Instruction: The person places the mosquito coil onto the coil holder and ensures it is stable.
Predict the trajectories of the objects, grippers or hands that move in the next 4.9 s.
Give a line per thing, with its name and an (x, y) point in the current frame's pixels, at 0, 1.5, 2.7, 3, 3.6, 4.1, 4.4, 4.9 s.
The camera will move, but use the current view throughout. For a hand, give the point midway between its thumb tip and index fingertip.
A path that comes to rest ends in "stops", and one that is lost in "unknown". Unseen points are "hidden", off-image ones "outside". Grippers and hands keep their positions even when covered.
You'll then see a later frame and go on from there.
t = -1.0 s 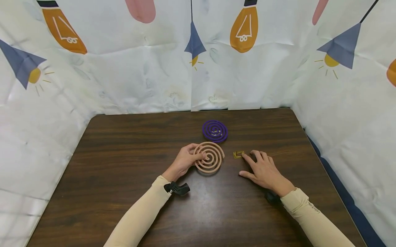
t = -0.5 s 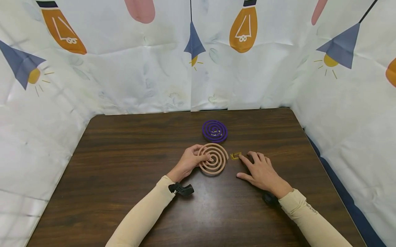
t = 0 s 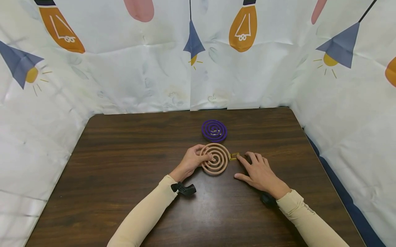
tan spiral mosquito coil: (214, 158) (221, 158) (226, 157) stops
left hand: (205, 153) (212, 152) (218, 151) stops

